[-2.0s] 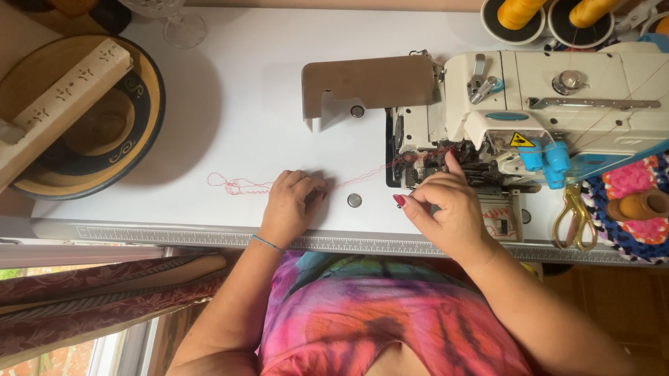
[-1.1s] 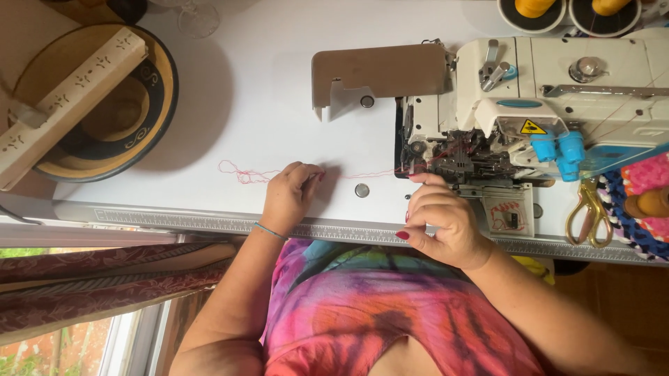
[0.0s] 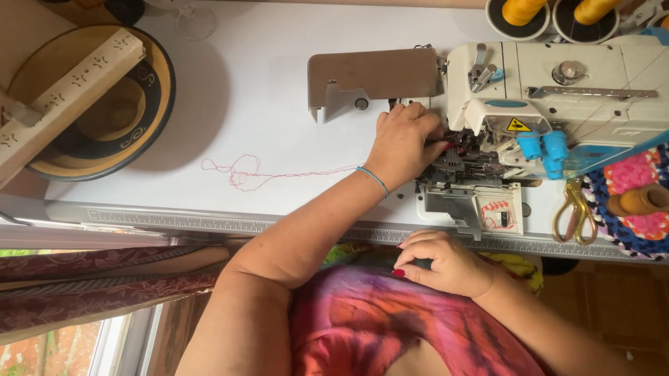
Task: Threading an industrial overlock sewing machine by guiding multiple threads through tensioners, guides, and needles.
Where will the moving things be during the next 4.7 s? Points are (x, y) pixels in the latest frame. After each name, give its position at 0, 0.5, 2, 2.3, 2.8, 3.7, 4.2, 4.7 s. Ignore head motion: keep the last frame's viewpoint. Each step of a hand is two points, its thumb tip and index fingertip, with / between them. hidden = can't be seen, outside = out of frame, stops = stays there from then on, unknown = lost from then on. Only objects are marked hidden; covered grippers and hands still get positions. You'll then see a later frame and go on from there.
red thread: (303, 174) (273, 186) (327, 187) (273, 182) (274, 182) (303, 190) (306, 186) (309, 187)
left hand: (441, 148)/(434, 137) (408, 146)/(405, 151) (403, 65)/(396, 60) (401, 123)/(384, 123) (383, 168)/(379, 175) (390, 140)/(396, 143) (380, 156)/(380, 155) (379, 159)/(376, 160)
right hand: (395, 270)/(396, 268) (425, 230)/(423, 232) (378, 235)/(369, 193) (375, 234)/(369, 196) (372, 238)/(363, 203) (394, 260)/(384, 244) (596, 168)/(586, 150) (575, 166)/(576, 148)

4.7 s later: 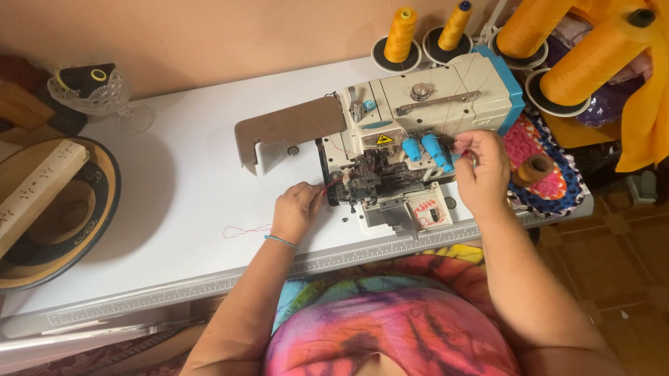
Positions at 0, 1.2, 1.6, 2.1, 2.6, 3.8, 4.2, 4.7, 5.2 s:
red thread: (256, 230) (253, 230) (243, 230) (236, 233) (235, 206) (226, 214) (227, 214) (239, 210) (244, 211)
left hand: (320, 191)/(318, 192) (319, 191)/(320, 189) (305, 184)/(304, 185) (312, 193)/(310, 197) (200, 178)/(203, 184) (318, 204)/(310, 170) (301, 157)/(310, 177) (306, 137)/(320, 155) (322, 153)/(331, 170)
right hand: (466, 154)/(458, 140) (458, 155)/(446, 141) (445, 159)/(445, 142) stops

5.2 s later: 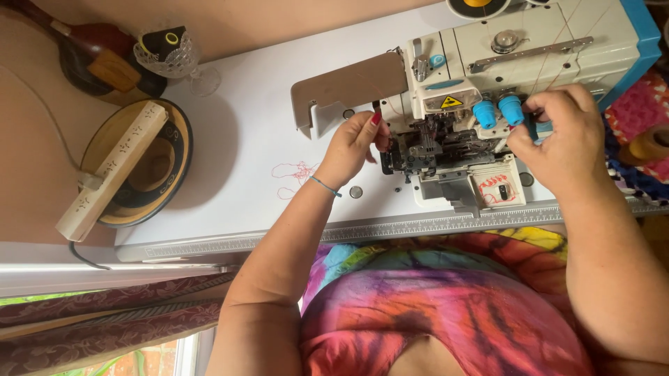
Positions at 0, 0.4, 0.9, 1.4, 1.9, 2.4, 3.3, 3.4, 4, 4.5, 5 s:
red thread: (296, 174) (295, 175) (290, 175) (299, 175) (300, 176) (301, 172) (300, 175) (300, 175) (305, 183) (338, 166) (299, 187)
left hand: (377, 117)/(386, 136) (379, 150)/(372, 140) (382, 120)/(377, 131) (380, 119)/(379, 133) (393, 129)/(379, 132) (254, 143)/(245, 164) (318, 167)/(304, 134) (364, 178)/(346, 130) (369, 118)/(376, 141) (306, 133)/(313, 155) (370, 168)/(361, 150)

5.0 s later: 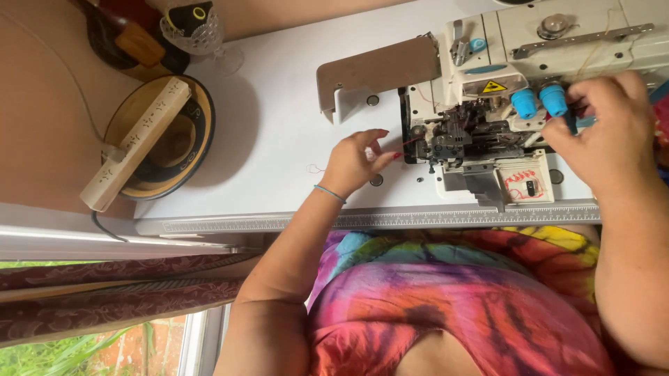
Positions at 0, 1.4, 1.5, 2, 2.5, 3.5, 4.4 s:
red thread: (319, 169) (347, 155) (347, 155) (361, 154) (362, 154) (364, 155) (365, 159)
left hand: (392, 154)/(384, 135) (339, 120)/(317, 141) (339, 120)/(317, 142) (350, 149)/(338, 166) (353, 154)/(344, 170) (354, 156)/(345, 172) (351, 156)/(337, 172)
right hand: (564, 120)/(573, 95) (562, 115)/(563, 94) (561, 111)/(564, 94) (537, 117)/(565, 100) (539, 110)/(562, 104) (551, 113)/(565, 104) (552, 115)/(564, 102)

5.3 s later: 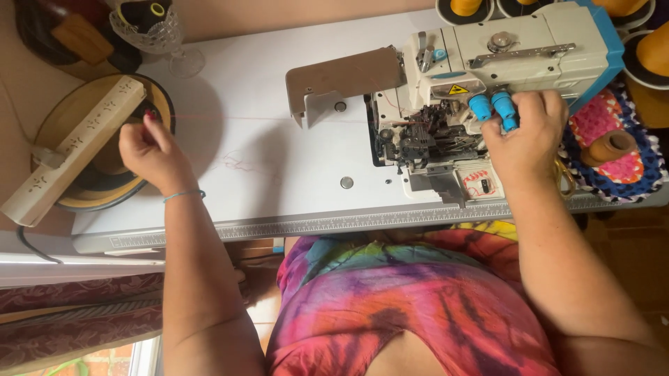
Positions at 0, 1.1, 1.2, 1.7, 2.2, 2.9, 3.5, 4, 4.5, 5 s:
red thread: (232, 157) (350, 147) (341, 152) (331, 158) (326, 168) (329, 167) (323, 167) (354, 204) (407, 213) (551, 258)
left hand: (140, 119)/(150, 143) (325, 115)/(325, 141) (311, 111)/(317, 135) (337, 164)/(332, 158) (336, 182)/(332, 182) (353, 179)/(363, 176) (327, 185)/(321, 160) (353, 201)/(359, 198) (392, 237)/(410, 210) (391, 206)/(388, 202)
right hand: (501, 118)/(514, 106) (500, 119)/(515, 105) (501, 119)/(516, 107) (503, 119)/(516, 108) (419, 183)/(413, 176) (357, 159)/(380, 158) (376, 149)/(362, 131) (375, 229)/(362, 166) (417, 208)/(413, 197) (564, 256)/(559, 248)

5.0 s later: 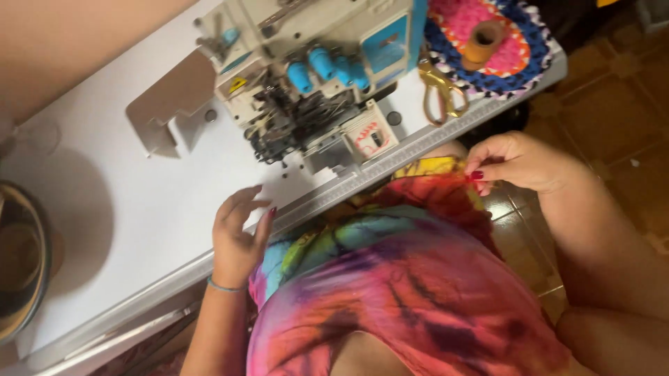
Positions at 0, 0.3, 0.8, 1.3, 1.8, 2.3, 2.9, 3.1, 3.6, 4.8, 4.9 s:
red thread: (465, 182) (525, 138) (538, 97) hidden hidden hidden hidden hidden hidden hidden hidden
left hand: (272, 213)/(270, 210) (254, 221)/(254, 246) (231, 214)/(233, 231) (362, 239)/(375, 210) (365, 207)/(397, 198) (359, 249)/(380, 247) outside (263, 328)/(284, 327) (196, 285)/(208, 281) (390, 251)/(382, 248) (403, 256)/(390, 244)
right hand: (476, 176)/(469, 169) (547, 138)/(544, 133) (551, 90)/(551, 75) (543, 63)/(539, 52) (539, 113)/(542, 101) (477, 145)/(477, 130) (437, 155)/(436, 142) (439, 154)/(437, 144) (441, 152)/(443, 142) stops

